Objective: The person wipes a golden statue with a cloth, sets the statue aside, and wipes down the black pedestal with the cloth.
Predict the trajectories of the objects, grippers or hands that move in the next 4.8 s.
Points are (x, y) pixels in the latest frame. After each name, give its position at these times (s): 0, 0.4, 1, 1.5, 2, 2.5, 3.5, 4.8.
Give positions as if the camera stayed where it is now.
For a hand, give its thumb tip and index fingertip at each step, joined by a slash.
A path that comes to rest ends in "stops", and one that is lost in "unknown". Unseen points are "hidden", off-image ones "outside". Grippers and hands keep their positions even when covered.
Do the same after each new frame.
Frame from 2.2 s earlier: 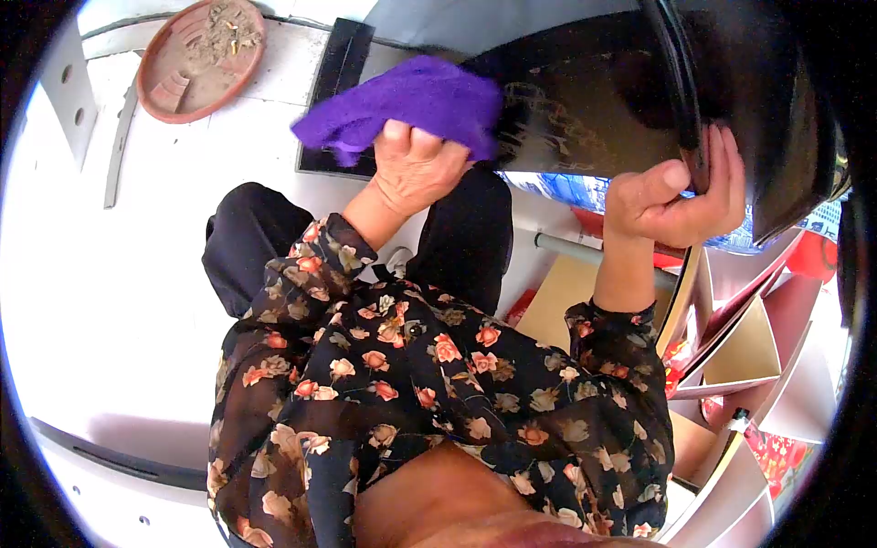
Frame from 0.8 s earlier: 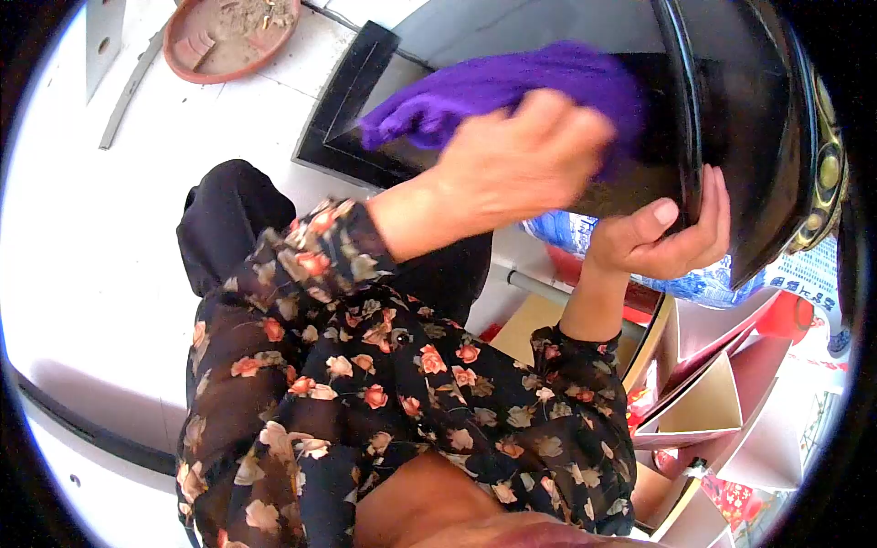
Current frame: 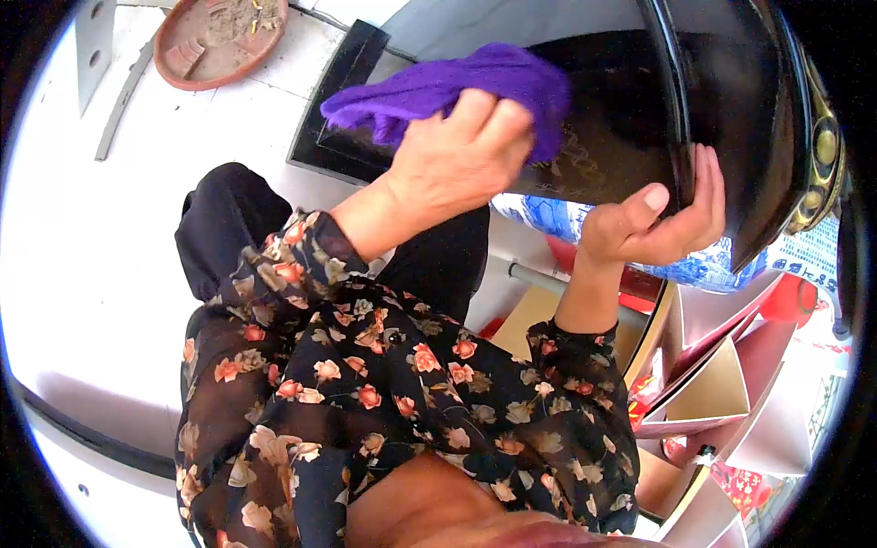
purple cloth: (452, 88) (437, 89) (392, 106) (390, 103) (391, 103) (472, 63) (669, 60) outside
left hand: (508, 145)/(504, 139) (482, 145)/(480, 142) (420, 152)/(429, 128) (422, 154)/(431, 130) (422, 153)/(428, 130) (494, 132)/(514, 110) (661, 153)/(733, 122) unknown
right hand: (665, 188)/(704, 149) (651, 200)/(689, 178) (564, 78)/(494, 84) (561, 80)/(490, 84) (559, 76)/(490, 84) (607, 175)/(565, 146) (632, 240)/(622, 218) (659, 239)/(719, 214)

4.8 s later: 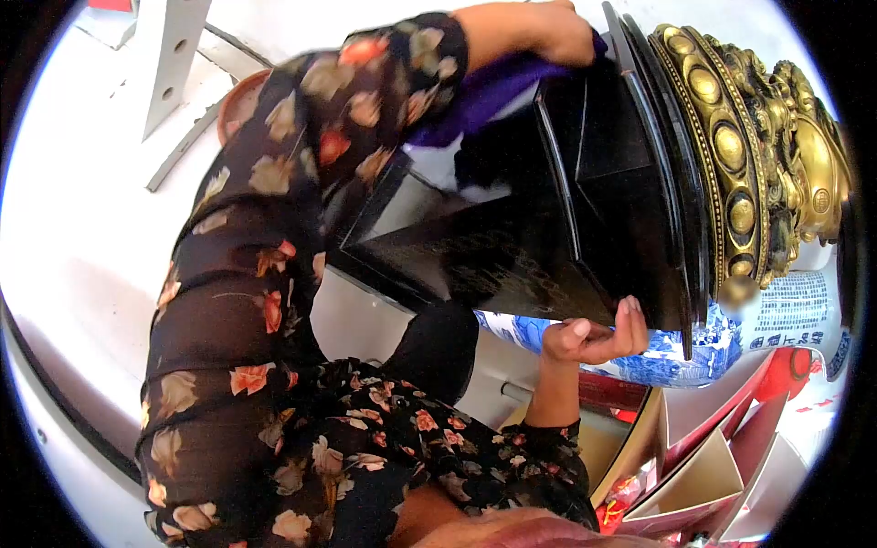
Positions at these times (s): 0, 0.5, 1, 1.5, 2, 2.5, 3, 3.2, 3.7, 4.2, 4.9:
purple cloth: (493, 90) (496, 77) (443, 166) (478, 57) (429, 201) (511, 177) (457, 251) (475, 272) (474, 301) (474, 236) (472, 137)
left hand: (573, 51)/(566, 42) (579, 37)/(567, 36) (569, 103)/(552, 103) (572, 40)/(555, 39) (571, 131)/(581, 111) (525, 137)/(555, 152) (412, 144)/(494, 172) (424, 179)/(492, 205) (464, 335)/(482, 245) unknown
right hand: (583, 321)/(625, 299) (567, 316)/(621, 303) (575, 330)/(625, 304) (568, 319)/(624, 305) (577, 316)/(625, 298) (590, 301)/(626, 288) (562, 323)/(606, 303) (482, 327)/(516, 259) (499, 308)/(494, 278) unknown

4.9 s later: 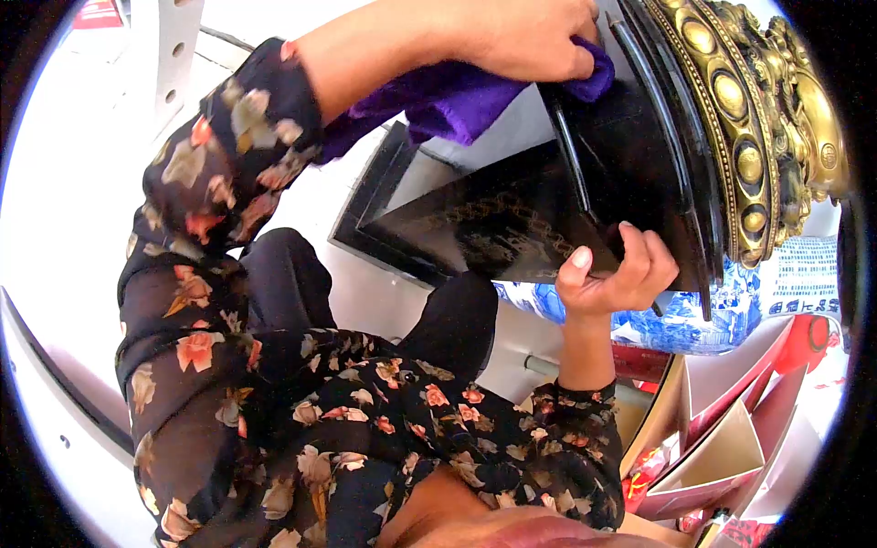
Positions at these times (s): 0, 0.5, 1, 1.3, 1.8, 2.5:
purple cloth: (459, 99) (560, 201) (504, 166) (500, 151) (439, 173) (405, 157)
left hand: (579, 61)/(554, 51) (625, 120)/(612, 76) (498, 127)/(512, 90) (483, 98)/(486, 77) (462, 132)/(469, 130) (420, 142)/(425, 136)
right hand: (582, 245)/(625, 221) (587, 241)/(629, 224) (591, 241)/(634, 223) (585, 244)/(629, 222) (582, 246)/(634, 224) (593, 266)/(658, 258)

